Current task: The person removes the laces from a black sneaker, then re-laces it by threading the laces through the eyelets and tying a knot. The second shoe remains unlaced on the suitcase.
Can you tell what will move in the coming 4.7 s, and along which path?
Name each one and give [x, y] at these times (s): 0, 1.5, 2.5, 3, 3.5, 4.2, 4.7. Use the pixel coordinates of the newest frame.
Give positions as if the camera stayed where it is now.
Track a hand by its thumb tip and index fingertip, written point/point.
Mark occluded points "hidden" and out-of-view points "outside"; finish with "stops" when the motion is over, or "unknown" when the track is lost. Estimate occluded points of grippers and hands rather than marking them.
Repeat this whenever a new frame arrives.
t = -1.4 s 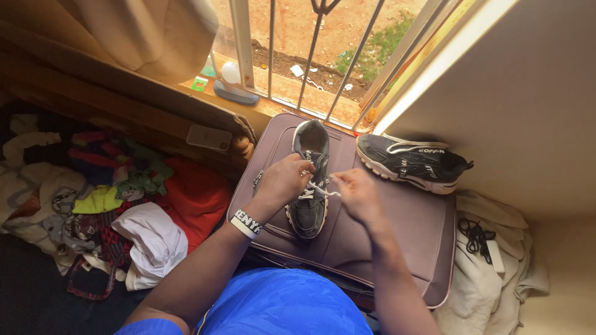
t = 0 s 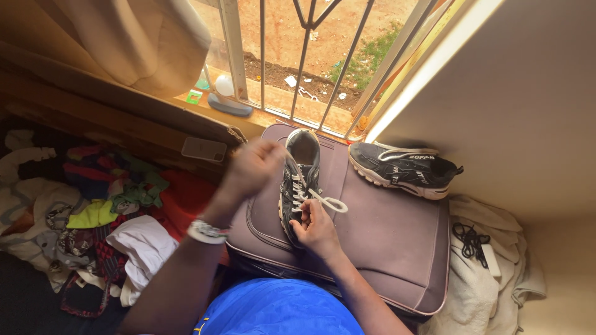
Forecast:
white shoelace: [303, 189] [293, 189] [292, 199] [388, 208] [312, 198] [296, 191] [295, 190]
left hand: [282, 151]/[284, 152] [293, 165]/[288, 172] [339, 272]/[361, 269] [302, 182]/[292, 183] [297, 182]/[294, 185] [291, 184]/[289, 187] [293, 189]/[290, 185]
right hand: [292, 222]/[303, 208] [290, 208]/[328, 184] [311, 247]/[308, 208] [517, 204]/[498, 192] [336, 187]/[332, 180] [300, 185]/[297, 180] [297, 187]/[294, 182]

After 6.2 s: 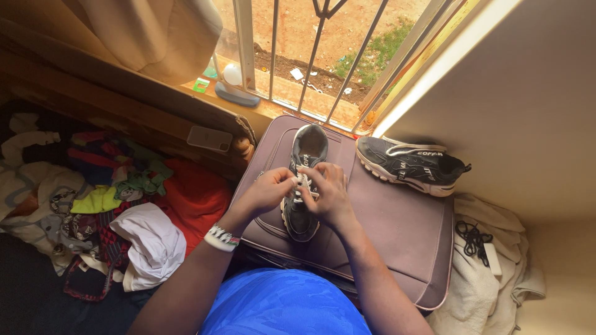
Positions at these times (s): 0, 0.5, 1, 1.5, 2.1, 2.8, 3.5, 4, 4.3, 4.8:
white shoelace: [303, 183] [343, 176] [402, 176] [408, 199] [317, 196] [310, 191] [308, 178] [297, 167] [304, 182] [305, 187]
left hand: [298, 179]/[299, 184] [311, 206]/[302, 162] [313, 205]/[310, 167] [307, 175]/[309, 169] [313, 175]/[313, 172] [312, 177]/[312, 172] [288, 134]/[293, 138] [253, 123]/[255, 110] [305, 170]/[305, 158] [305, 171]/[302, 165]
right hand: [305, 189]/[304, 173] [371, 185]/[354, 173] [507, 184]/[477, 172] [538, 187]/[521, 181] [336, 183]/[332, 179] [320, 180]/[322, 179] [286, 224]/[293, 209] [288, 218]/[295, 207] [289, 202]/[325, 178] [287, 200]/[329, 174]

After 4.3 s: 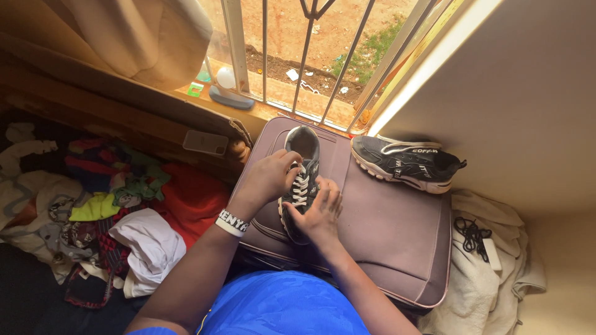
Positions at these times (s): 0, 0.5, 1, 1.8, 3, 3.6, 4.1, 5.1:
white shoelace: [299, 183] [301, 188] [300, 182] [308, 201] [302, 186] [298, 187] stops
left hand: [300, 171]/[299, 159] [300, 172]/[297, 167] [301, 162]/[294, 159] [317, 271]/[328, 280] [296, 176]/[291, 180] stops
right hand: [285, 204]/[320, 178] [284, 202]/[325, 174] [288, 200]/[326, 176] [319, 285]/[313, 272] [316, 177]/[317, 169] [303, 175]/[307, 170] [299, 174]/[303, 170] [299, 177]/[300, 172]

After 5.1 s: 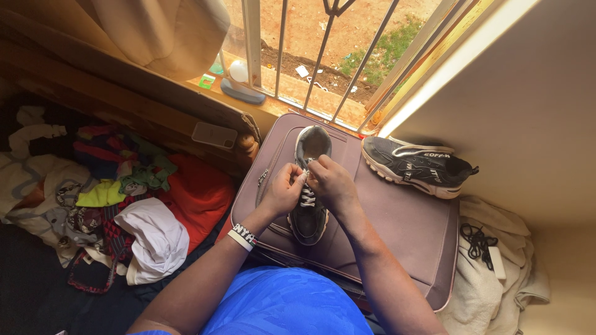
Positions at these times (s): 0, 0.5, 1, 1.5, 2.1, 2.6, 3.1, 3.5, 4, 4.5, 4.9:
white shoelace: [307, 185] [307, 185] [307, 186] [317, 214] [310, 212] [379, 183] [374, 199] [314, 195] [309, 196] stops
left hand: [304, 176]/[302, 177] [304, 176]/[301, 176] [302, 178]/[298, 177] [300, 281]/[302, 273] [312, 208]/[311, 175] [314, 210]/[310, 180] [305, 195]/[309, 176] [303, 179]/[307, 175] stops
right hand: [310, 175]/[312, 171] [308, 173]/[313, 169] [311, 177]/[311, 167] [310, 211]/[303, 199] [328, 229]/[315, 227] [474, 176]/[453, 175] [487, 167]/[470, 169] [334, 182]/[332, 176] [320, 183]/[322, 180] [317, 184]/[318, 182] [304, 204]/[313, 198]

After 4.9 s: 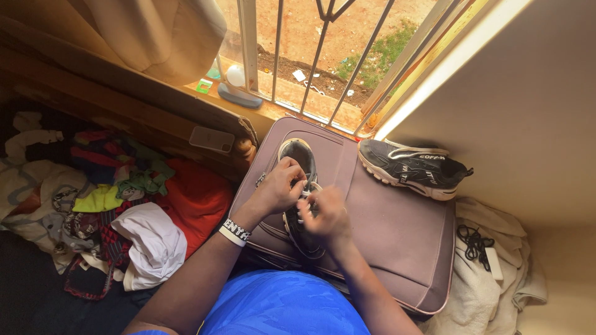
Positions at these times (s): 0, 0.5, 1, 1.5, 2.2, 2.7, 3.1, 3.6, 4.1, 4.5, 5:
white shoelace: [305, 194] [304, 182] [291, 178] [303, 193] [304, 193] [306, 192] [305, 193] [303, 193] [301, 195] [301, 192] [302, 188]
left hand: [303, 182]/[301, 180] [256, 129]/[258, 130] [268, 150]/[267, 144] [296, 178]/[289, 173] [306, 166]/[304, 157] [308, 162]/[310, 148] [303, 186]/[300, 176] [305, 184]/[298, 187] [305, 199]/[297, 187] [300, 206]/[302, 187] [303, 208]/[306, 183]
right hand: [301, 205]/[310, 199] [290, 231]/[295, 220] [290, 229]/[297, 220] [289, 224]/[326, 189] [292, 223]/[326, 190] [291, 223]/[325, 189] [291, 222]/[326, 188] [293, 223]/[321, 183] [296, 219]/[319, 184] [302, 186]/[303, 178] [316, 181]/[318, 181]

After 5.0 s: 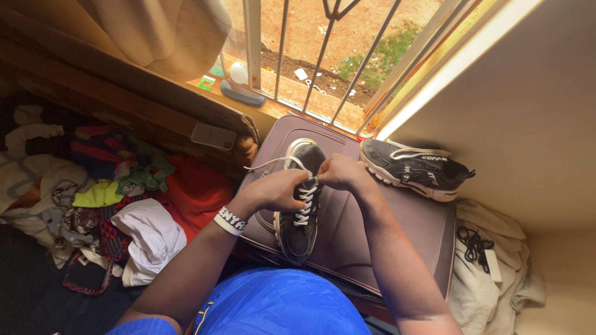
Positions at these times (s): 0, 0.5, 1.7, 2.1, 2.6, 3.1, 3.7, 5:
black sneaker with white sole: [300, 199] [298, 197] [302, 186] [299, 186] [295, 189] [293, 191] [297, 192] [302, 187]
white shoelace: [304, 187] [297, 187] [299, 183] [298, 181] [296, 182] [301, 176] [316, 168] [309, 188]
left hand: [304, 207]/[308, 182] [302, 204]/[301, 158] [301, 220]/[286, 169] [288, 228]/[278, 176] [282, 190]/[276, 168] [285, 159]/[283, 159] [315, 161]/[317, 160] [315, 198]/[318, 168]
right hand: [318, 180]/[320, 180] [305, 183]/[303, 167] [315, 174]/[313, 172] [330, 156]/[334, 149] [316, 158]/[316, 152] [323, 165]/[328, 149] [336, 171]/[332, 170] [313, 193]/[319, 167]

